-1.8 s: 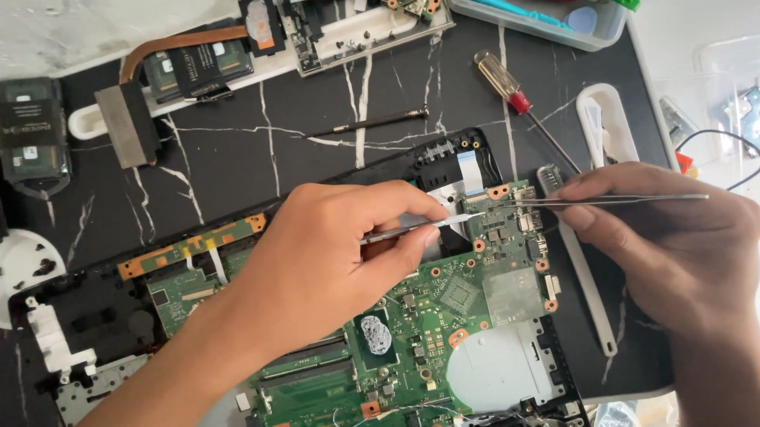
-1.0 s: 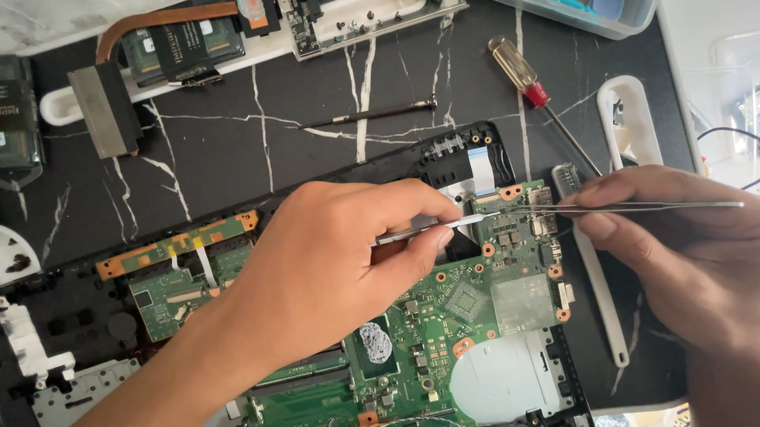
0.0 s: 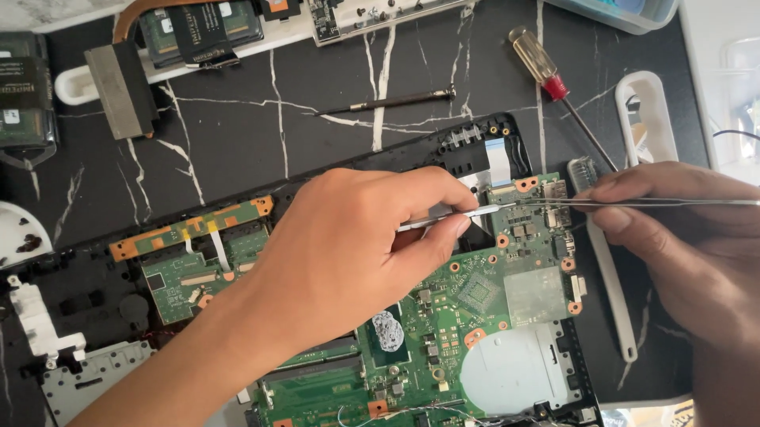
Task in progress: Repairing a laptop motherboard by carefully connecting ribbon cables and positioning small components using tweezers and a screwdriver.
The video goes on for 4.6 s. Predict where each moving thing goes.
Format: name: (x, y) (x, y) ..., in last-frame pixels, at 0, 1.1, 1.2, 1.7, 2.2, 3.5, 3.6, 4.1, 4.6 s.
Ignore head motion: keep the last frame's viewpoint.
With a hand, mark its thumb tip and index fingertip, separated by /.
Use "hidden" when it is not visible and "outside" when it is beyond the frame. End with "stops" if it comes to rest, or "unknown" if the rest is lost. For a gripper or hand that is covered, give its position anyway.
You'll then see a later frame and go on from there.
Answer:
thin metal scalpel tool: (449, 217) (447, 221) (447, 220) (447, 219) (445, 221) (448, 222) (448, 222) (449, 220) (450, 233)
left hand: (453, 232)/(460, 216) (451, 234)/(458, 217) (452, 233)/(458, 217) (451, 234)/(456, 217) (449, 235)/(455, 219) (449, 234)/(455, 220) (450, 235)/(455, 219) (449, 235)/(455, 221) (452, 244)/(460, 234)
right hand: (609, 217)/(609, 193) (609, 215)/(608, 191) (608, 215)/(607, 192) (608, 214)/(607, 191) (606, 215)/(605, 191) (612, 215)/(611, 191) (612, 215)/(611, 192) (647, 220)/(646, 191) (635, 229)/(637, 200)

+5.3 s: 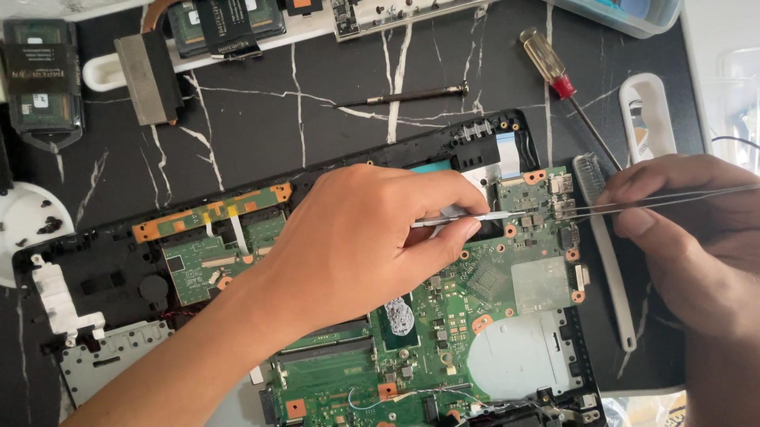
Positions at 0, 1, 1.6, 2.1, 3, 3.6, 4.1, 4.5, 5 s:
long metal tweezers: (660, 202) (657, 199) (654, 195) (653, 197) (648, 200) stops
right hand: (635, 221)/(635, 192) (635, 220)/(634, 191) (632, 213)/(634, 184) (624, 214)/(628, 186) stops

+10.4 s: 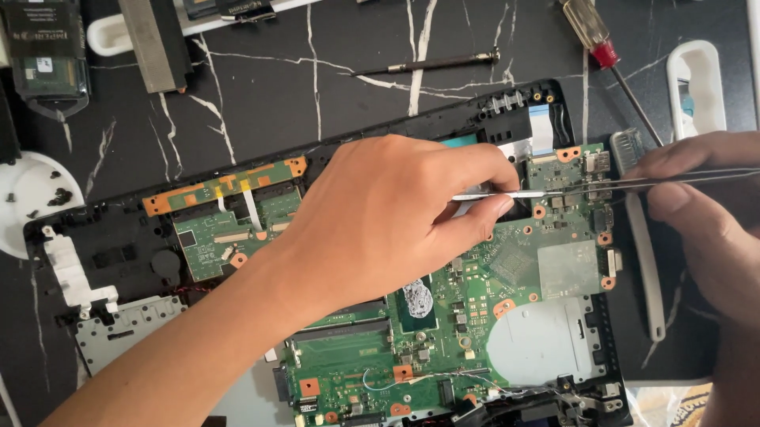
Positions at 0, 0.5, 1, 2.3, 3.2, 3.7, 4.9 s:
long metal tweezers: (682, 179) (680, 179) (679, 179) (680, 181) (685, 177) (680, 162) (674, 162)
right hand: (660, 199)/(660, 167) (660, 198)/(662, 165) (658, 199)/(654, 171) (667, 201)/(663, 168) (674, 198)/(665, 162) (661, 185)/(667, 147) (660, 184)/(662, 149)

